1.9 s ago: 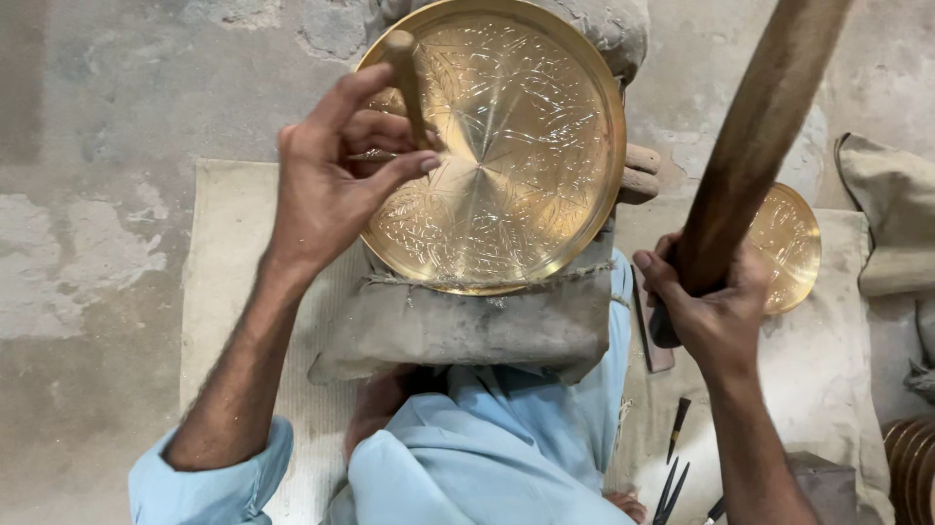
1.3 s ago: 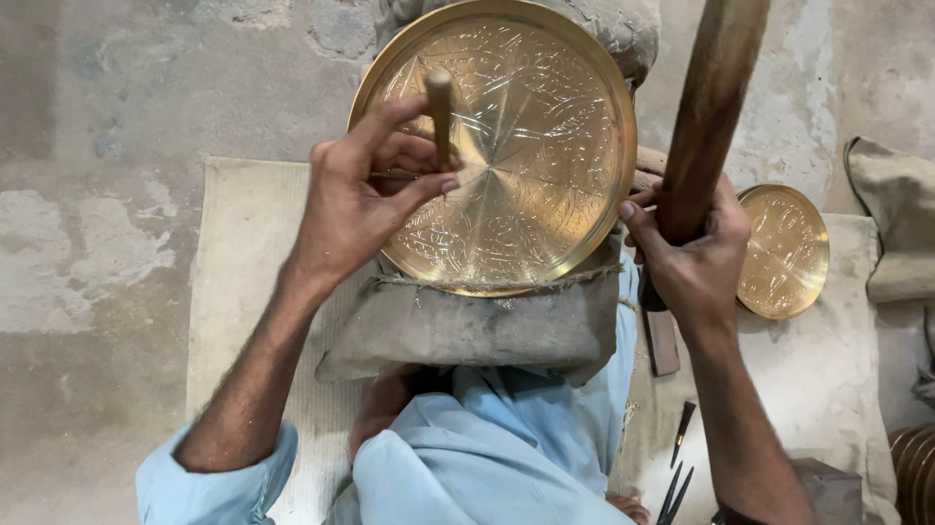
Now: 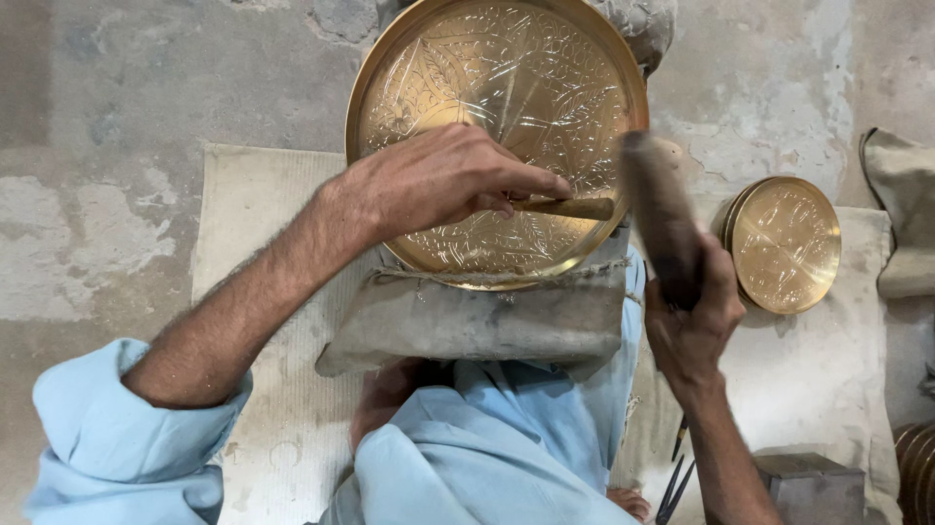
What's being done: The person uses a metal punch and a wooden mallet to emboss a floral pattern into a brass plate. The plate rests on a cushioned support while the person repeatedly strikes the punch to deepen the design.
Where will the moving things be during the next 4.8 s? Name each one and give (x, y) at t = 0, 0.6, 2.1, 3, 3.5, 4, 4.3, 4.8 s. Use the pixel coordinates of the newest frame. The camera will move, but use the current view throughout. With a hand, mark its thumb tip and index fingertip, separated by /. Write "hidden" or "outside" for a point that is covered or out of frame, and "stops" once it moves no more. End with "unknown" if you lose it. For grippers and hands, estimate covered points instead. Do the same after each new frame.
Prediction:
metal punch: (562, 207) (560, 192) (440, 149) (454, 141) (486, 139) (502, 143) (534, 165) (550, 186)
wooden mallet stick: (662, 219) (785, 206) (538, 68) (593, 57) (608, 101) (651, 105) (693, 118) (773, 156)
left hand: (495, 201)/(565, 183) (513, 200)/(563, 167) (470, 180)/(437, 137) (479, 180)/(454, 127) (488, 185)/(477, 128) (492, 191)/(494, 135) (503, 190)/(537, 142) (504, 207)/(553, 166)
right hand: (660, 278)/(703, 242) (669, 276)/(721, 222) (698, 126)/(649, 0) (703, 102)/(629, 7) (720, 146)/(689, 35) (730, 184)/(723, 90) (701, 219)/(738, 125) (705, 242)/(757, 191)

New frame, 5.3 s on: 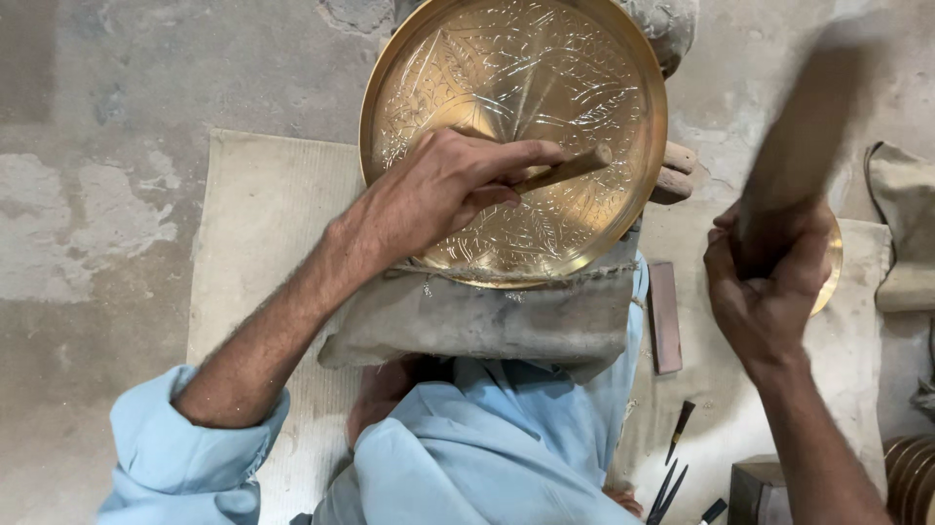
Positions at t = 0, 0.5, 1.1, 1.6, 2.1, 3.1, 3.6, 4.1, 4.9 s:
metal punch: (560, 172) (525, 149) (461, 143) (460, 146) (455, 144) (493, 143) (525, 148) (464, 127) (473, 128)
wooden mallet stick: (804, 153) (803, 98) (647, 92) (633, 42) (649, 36) (738, 71) (772, 100) (775, 242) (678, 50)
left hand: (511, 197)/(562, 146) (500, 189)/(521, 129) (486, 183)/(457, 127) (486, 182)/(452, 137) (482, 178)/(452, 130) (500, 188)/(487, 126) (501, 196)/(514, 135) (483, 170)/(453, 102) (486, 168)/(468, 107)
right hand: (722, 227)/(763, 179) (739, 185)/(779, 119) (729, 163)/(710, 52) (735, 98)/(673, 4) (694, 77)/outside (754, 169)/(745, 41) (742, 215)/(747, 110) (608, 305)/(631, 275) (740, 104)/(695, 2)

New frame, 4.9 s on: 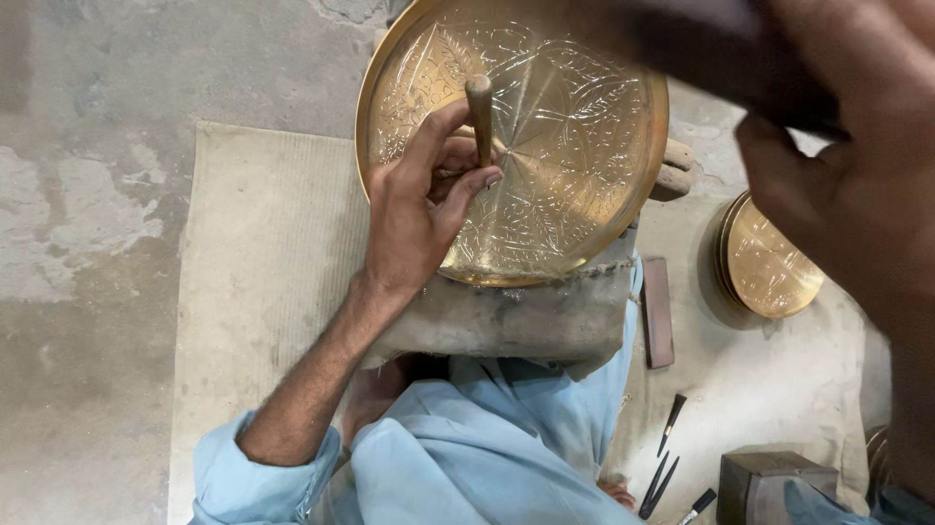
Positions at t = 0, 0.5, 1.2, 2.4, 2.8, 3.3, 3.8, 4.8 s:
metal punch: (482, 127) (499, 131) (589, 173) (578, 171) (577, 171) (581, 163) (585, 180) (583, 198)
wooden mallet stick: (701, 51) (764, 76) (717, 146) (751, 191) (762, 191) (721, 207) (817, 185) (710, 235)
left hand: (494, 168)/(478, 105) (501, 172)/(491, 114) (537, 197)/(590, 159) (534, 200)/(588, 140) (531, 200)/(587, 143) (533, 189)/(585, 144) (531, 199)/(592, 162) (529, 180)/(592, 171)
right hand: (761, 108)/(723, 3) (756, 147)/(758, 13) (720, 249)/(769, 167) (717, 266)/(778, 211) (729, 250)/(783, 210) (702, 280)/(749, 224) (719, 273)/(780, 231) (708, 281)/(750, 241)

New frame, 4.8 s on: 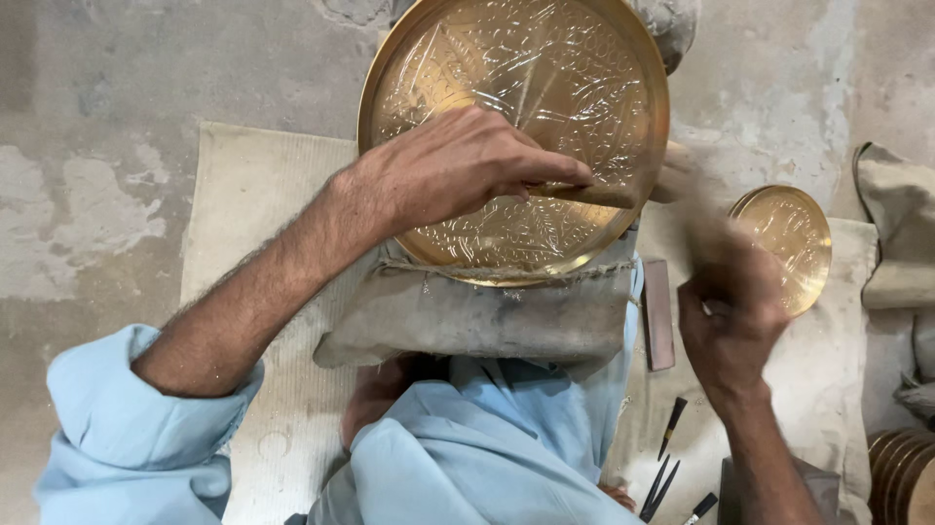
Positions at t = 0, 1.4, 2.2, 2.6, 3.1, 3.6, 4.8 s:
metal punch: (579, 194) (570, 182) (562, 180) (536, 143) (469, 122) stops
wooden mallet stick: (706, 233) (773, 234) (669, 204) (773, 127) (659, 135) (622, 90) (684, 29)
left hand: (526, 177)/(587, 168) (526, 186)/(584, 155) (501, 174)/(565, 155) (500, 177)/(533, 114) (487, 158)/(459, 99) (490, 158)/(464, 108) (492, 161)/(466, 115)
right hand: (704, 279)/(744, 238) (678, 271)/(749, 232) (686, 262)/(726, 214) (724, 210)/(779, 149) (723, 197)/(710, 121) (741, 137)/(692, 65) (748, 66)/outside

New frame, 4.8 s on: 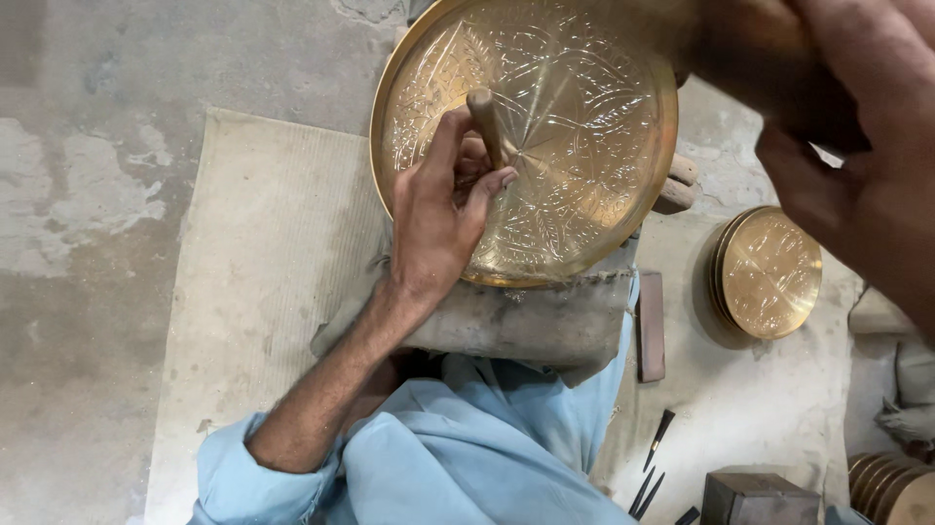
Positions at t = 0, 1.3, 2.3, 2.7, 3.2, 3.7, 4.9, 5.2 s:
metal punch: (489, 133) (494, 125) (503, 128) (501, 126) (509, 131) (554, 130) (607, 202) (605, 198)
wooden mallet stick: (730, 51) (649, 80) (730, 64) (644, 55) (721, 65) (791, 132) (677, 264) (701, 248)
left hand: (512, 167)/(490, 120) (504, 161)/(494, 114) (515, 166)/(508, 122) (515, 170)/(504, 120) (517, 172)/(513, 124) (541, 166)/(553, 103) (554, 210)/(596, 192) (553, 209)/(613, 180)
right hand: (790, 92)/outside (762, 93)/(710, 8) (765, 103)/(721, 7) (792, 105)/outside (800, 143)/(723, 34) (754, 218)/(819, 161) (661, 318)/(703, 282) (675, 313)/(730, 272)

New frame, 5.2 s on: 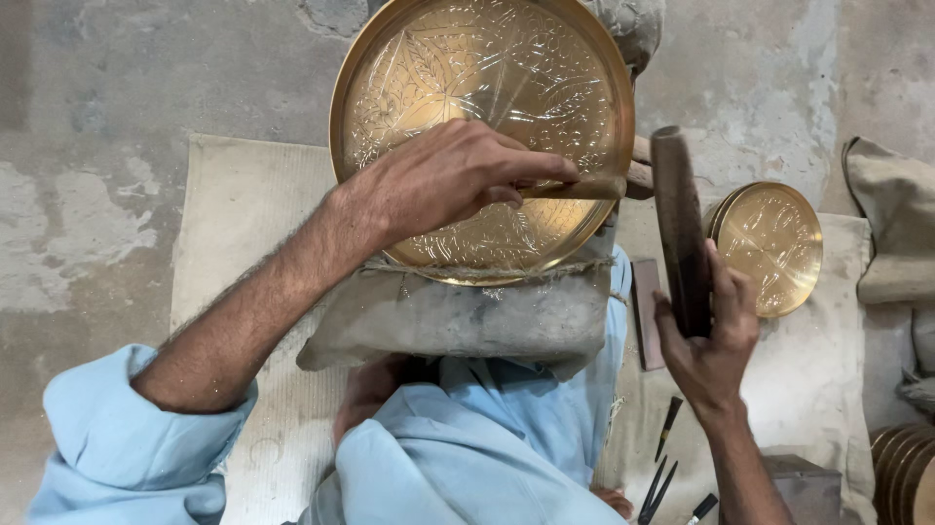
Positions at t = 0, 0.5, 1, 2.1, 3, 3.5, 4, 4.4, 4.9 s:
metal punch: (571, 190) (562, 169) (512, 137) (484, 129) (435, 82) (419, 120) (411, 129) (412, 125) (436, 128)
wooden mallet stick: (681, 233) (672, 196) (646, 116) (608, 69) (691, 133) (585, 87) (599, 30) (531, 49) (553, 65)
left hand: (522, 205)/(576, 171) (515, 198)/(557, 154) (495, 174)/(504, 124) (497, 170)/(480, 114) (447, 130)/(429, 70) (443, 160)/(414, 111) (433, 162)/(402, 117) (444, 160)/(411, 119) (453, 166)/(431, 114)
right hand: (662, 300)/(711, 254) (701, 264)/(731, 203) (740, 178)/(763, 73) (763, 124)/(691, 26) (727, 204)/(733, 110) (673, 156)/(653, 54) (671, 78)/outside (678, 57)/outside (723, 99)/outside

